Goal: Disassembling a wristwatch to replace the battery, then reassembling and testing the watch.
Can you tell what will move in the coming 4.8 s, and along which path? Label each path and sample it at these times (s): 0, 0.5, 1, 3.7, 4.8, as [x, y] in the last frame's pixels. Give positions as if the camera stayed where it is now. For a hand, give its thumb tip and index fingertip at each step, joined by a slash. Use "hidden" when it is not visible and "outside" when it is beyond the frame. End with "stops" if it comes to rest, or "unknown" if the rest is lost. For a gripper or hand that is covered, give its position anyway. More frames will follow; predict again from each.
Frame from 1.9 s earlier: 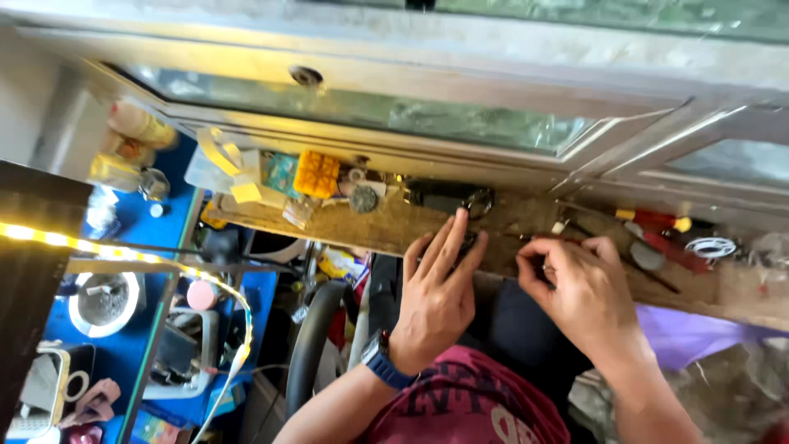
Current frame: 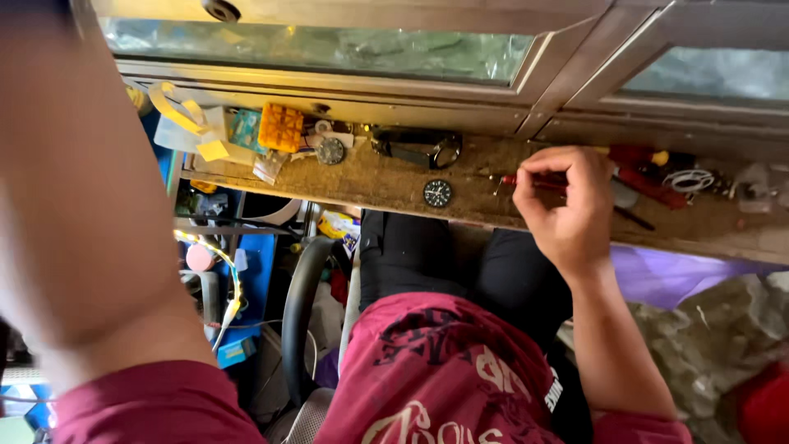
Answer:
black watch dial with movement: [438, 192] [438, 192] [438, 192] [438, 192] [459, 189]
black and yellow battery tester: hidden [456, 176] [489, 175] hidden hidden
right hand: [525, 169]/[533, 171] [526, 185]/[531, 186] [507, 189]/[507, 193] [535, 166]/[544, 172] [545, 184]/[547, 188]

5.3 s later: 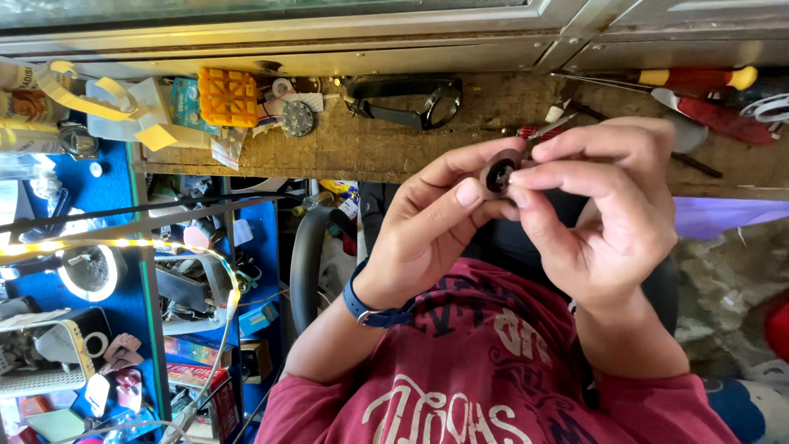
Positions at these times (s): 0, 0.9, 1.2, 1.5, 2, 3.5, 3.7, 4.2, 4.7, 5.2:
black watch dial with movement: [502, 173] [523, 213] [523, 220] [529, 213] [529, 216] [523, 202] [526, 201] [526, 201] [521, 198] [517, 194]
left hand: [475, 189]/[507, 147] [504, 246]/[522, 194] [504, 251]/[522, 202] [507, 241]/[530, 193] [511, 246]/[532, 197] [521, 230]/[498, 173] [520, 227]/[508, 181] [520, 232]/[506, 179] [521, 231]/[501, 173] [516, 226]/[497, 166]
right hand: [524, 178]/[530, 173] [531, 221]/[537, 182] [530, 225]/[536, 205] [537, 213]/[544, 194] [535, 217]/[545, 198] [553, 213]/[573, 183] [550, 215]/[575, 181] [551, 216]/[574, 184] [547, 213]/[569, 181] [540, 210]/[565, 178]

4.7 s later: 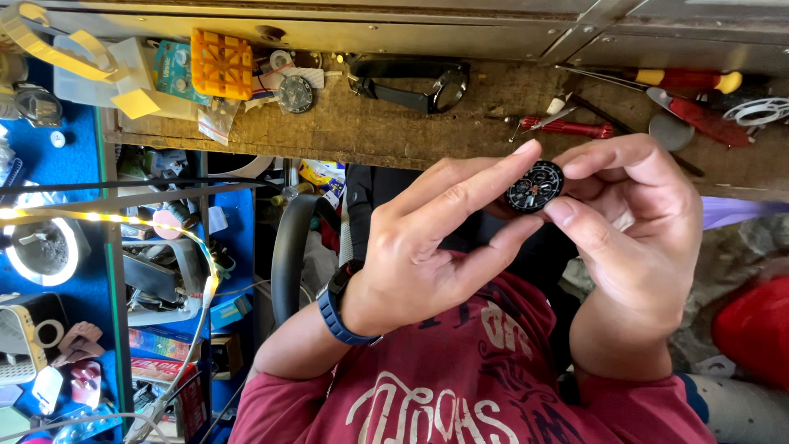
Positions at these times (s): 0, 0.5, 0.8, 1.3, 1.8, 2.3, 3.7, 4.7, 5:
black watch dial with movement: [534, 186] [529, 182] [476, 147] [445, 125] [446, 135] [463, 134] [486, 160] [494, 169] [495, 171]
thin watch stem with crown: [513, 133] [513, 133] [513, 133] [513, 133] [508, 149] [502, 169] [511, 176] [515, 187] [511, 193]
left hand: [536, 219]/[527, 157] [530, 213]/[520, 150] [470, 177]/[470, 120] [423, 139]/[456, 122] [416, 142]/[467, 131] [438, 155]/[465, 123] [467, 185]/[481, 132] [480, 198]/[485, 141] [487, 204]/[484, 146]
right hand: [554, 205]/[577, 173] [547, 201]/[574, 170] [606, 150]/[621, 132] [520, 153]/[537, 149] [525, 143]/[529, 142] [508, 174]/[538, 172] [521, 185]/[537, 181] [528, 192]/[538, 190] [525, 196]/[533, 196]

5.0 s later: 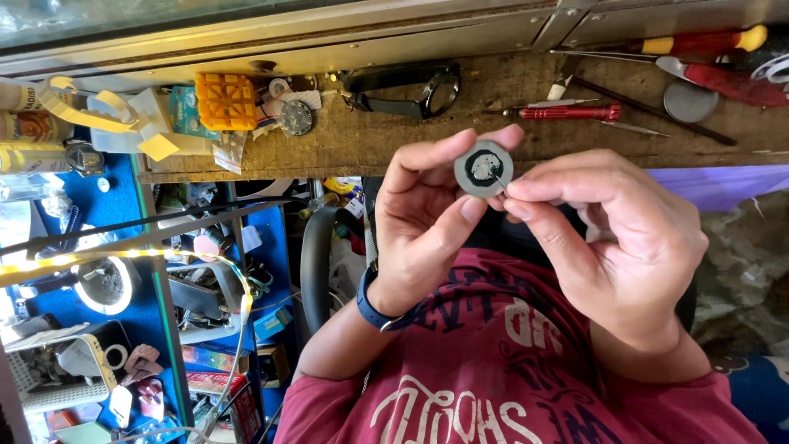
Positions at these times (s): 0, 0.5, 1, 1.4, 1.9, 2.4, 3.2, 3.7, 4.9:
black watch dial with movement: [483, 169] [487, 178] [495, 183] [498, 184] [499, 184] [497, 195] [493, 147] [500, 146] [514, 167]
thin watch stem with crown: [503, 189] [508, 194] [519, 202] [521, 202] [520, 204] [517, 214] hidden hidden hidden
left hand: [479, 203]/[468, 145] [481, 219]/[468, 163] [483, 221]/[475, 163] [486, 219]/[476, 162] [489, 221]/[479, 164] [491, 236]/[476, 175] [502, 160]/[486, 106] [486, 174]/[479, 114] [506, 200]/[495, 140]
right hand: [515, 190]/[523, 189] [526, 196]/[534, 193] [548, 207]/[550, 204] [545, 207]/[546, 206] [535, 204]/[543, 205] [520, 216]/[537, 215] [513, 162]/[523, 146] [539, 155]/[541, 142] [553, 185]/[567, 155]

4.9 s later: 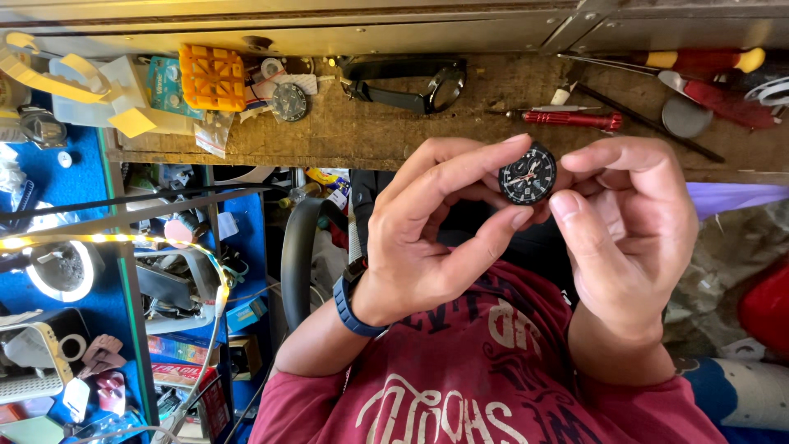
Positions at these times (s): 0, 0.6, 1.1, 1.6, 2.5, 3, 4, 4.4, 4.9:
black watch dial with movement: [526, 174] [525, 174] [522, 176] [518, 182] [504, 189] [505, 193] [511, 200] stops
left hand: [519, 207]/[515, 145] [510, 207]/[511, 147] [514, 212]/[507, 151] [512, 218]/[492, 161] [502, 225]/[484, 166] [506, 223]/[490, 171] [510, 228]/[498, 174] [511, 229]/[499, 175] [515, 229]/[505, 175]
right hand: [562, 194]/[577, 164] [559, 193]/[575, 163] [560, 189]/[580, 160] [550, 187]/[579, 171] [540, 190]/[565, 157] [532, 188]/[548, 180] [540, 193]/[553, 193] [545, 198]/[556, 192] [547, 199]/[559, 192]

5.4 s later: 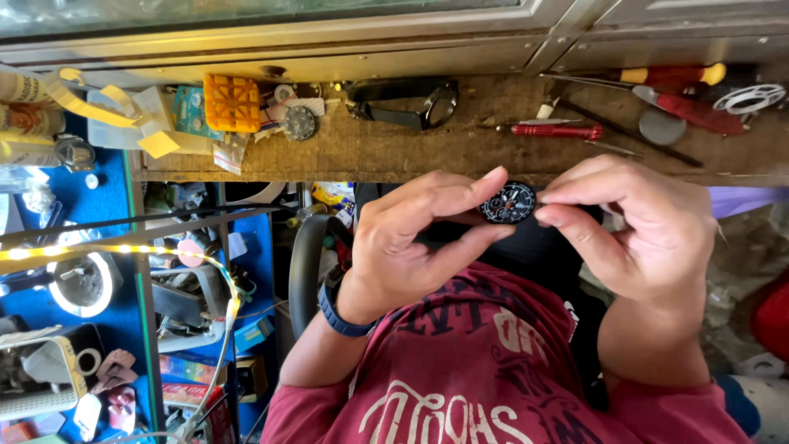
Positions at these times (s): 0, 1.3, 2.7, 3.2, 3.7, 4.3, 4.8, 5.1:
black watch dial with movement: [507, 202] [492, 195] [503, 202] stops
left hand: [509, 233]/[499, 179] [485, 207]/[480, 154] [503, 235]/[491, 183] [505, 241]/[491, 190] [505, 242]/[492, 190] [502, 237]/[486, 179] stops
right hand: [541, 205]/[548, 196] [545, 212]/[553, 212] [541, 204]/[549, 199] [541, 207]/[547, 202] [540, 211]/[545, 207] [542, 208]/[549, 194] stops

